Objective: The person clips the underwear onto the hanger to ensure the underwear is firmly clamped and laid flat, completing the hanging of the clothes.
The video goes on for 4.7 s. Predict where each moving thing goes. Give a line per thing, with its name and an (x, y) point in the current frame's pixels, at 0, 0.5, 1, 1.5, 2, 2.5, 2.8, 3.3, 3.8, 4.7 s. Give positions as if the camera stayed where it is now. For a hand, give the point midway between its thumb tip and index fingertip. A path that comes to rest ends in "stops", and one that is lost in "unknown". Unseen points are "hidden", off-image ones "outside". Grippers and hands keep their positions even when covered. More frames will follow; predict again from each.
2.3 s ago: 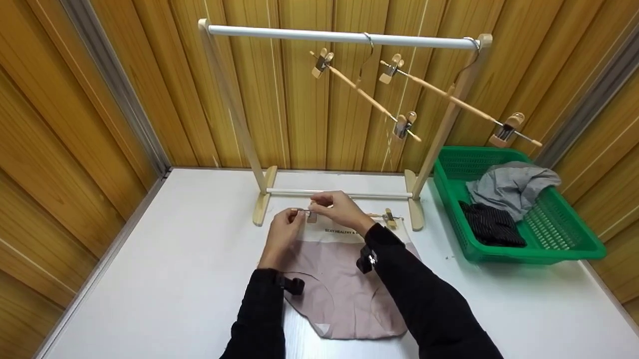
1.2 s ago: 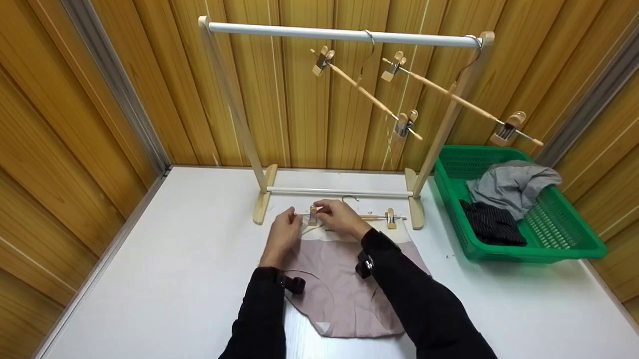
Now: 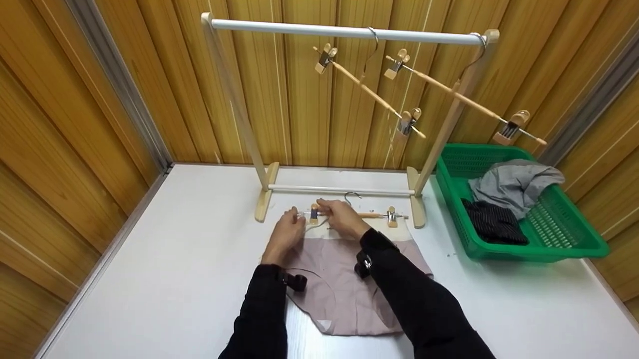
pink underwear with cream waistband: (342, 272) (355, 272) (355, 272) (361, 272) stops
left hand: (304, 215) (334, 208) (384, 207) (389, 213) (397, 214) (398, 214) (399, 213) (400, 208) stops
right hand: (329, 211) (371, 196) (413, 212) (418, 225) (411, 226) (408, 226) (406, 229) (403, 226) (411, 218) (408, 217)

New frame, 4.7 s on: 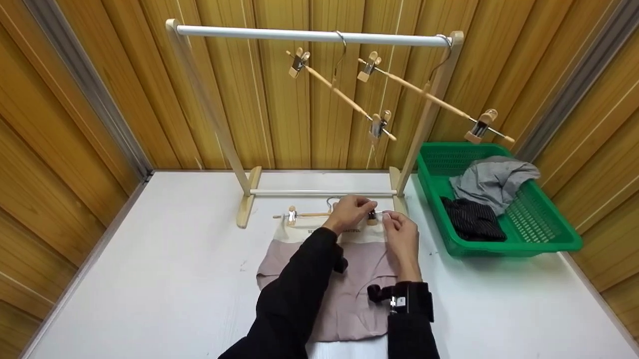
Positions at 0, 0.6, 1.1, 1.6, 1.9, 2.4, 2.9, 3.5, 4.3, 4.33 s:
pink underwear with cream waistband: (348, 275) (346, 274) (345, 274) (346, 274) (345, 275) (345, 276) (345, 275) (342, 275) (335, 274) (335, 274)
left hand: (381, 208) (378, 200) (377, 198) (378, 201) (380, 203) (381, 208) (381, 210) (359, 204) (333, 224) (333, 225)
right hand: (390, 217) (391, 219) (389, 217) (394, 212) (395, 213) (395, 215) (395, 218) (385, 212) (374, 219) (374, 219)

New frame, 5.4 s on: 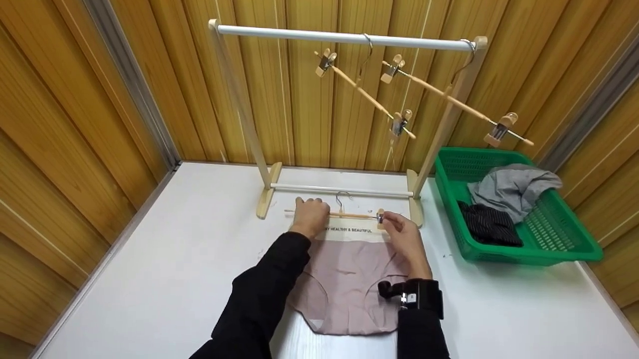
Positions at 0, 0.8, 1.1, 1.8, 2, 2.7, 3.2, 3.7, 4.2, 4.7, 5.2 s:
pink underwear with cream waistband: (345, 271) (333, 257) (331, 249) (326, 239) (329, 232) (311, 224) (293, 213) (275, 182) (259, 150) stops
wooden clip hanger: (341, 214) (333, 195) (333, 191) (326, 183) (323, 180) (311, 172) (294, 161) (267, 129) (251, 94) (249, 76) (249, 77)
left hand: (329, 217) (318, 198) (315, 192) (305, 187) (300, 185) (274, 186) (261, 185) (242, 163) (236, 127) (236, 104) (236, 102)
right hand: (390, 220) (364, 214) (375, 196) (375, 179) (374, 169) (361, 156) (339, 136) (300, 121) (264, 100) (253, 93) (252, 98)

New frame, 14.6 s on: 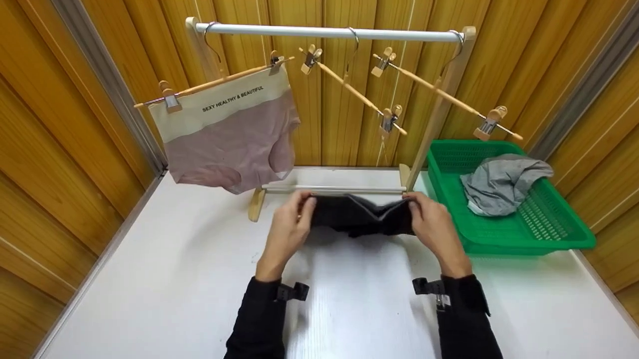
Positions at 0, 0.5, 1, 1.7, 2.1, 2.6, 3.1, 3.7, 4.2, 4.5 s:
black pinstriped boxer briefs: (357, 216) (345, 224) (347, 220) (356, 255) (349, 258) stops
left hand: (321, 202) (295, 188) (283, 185) (288, 192) (294, 205) (292, 212) (297, 211) (329, 255) (327, 254) (332, 261)
right hand: (413, 203) (410, 214) (430, 200) (438, 202) (413, 212) (406, 221) (407, 218) (381, 255) unknown

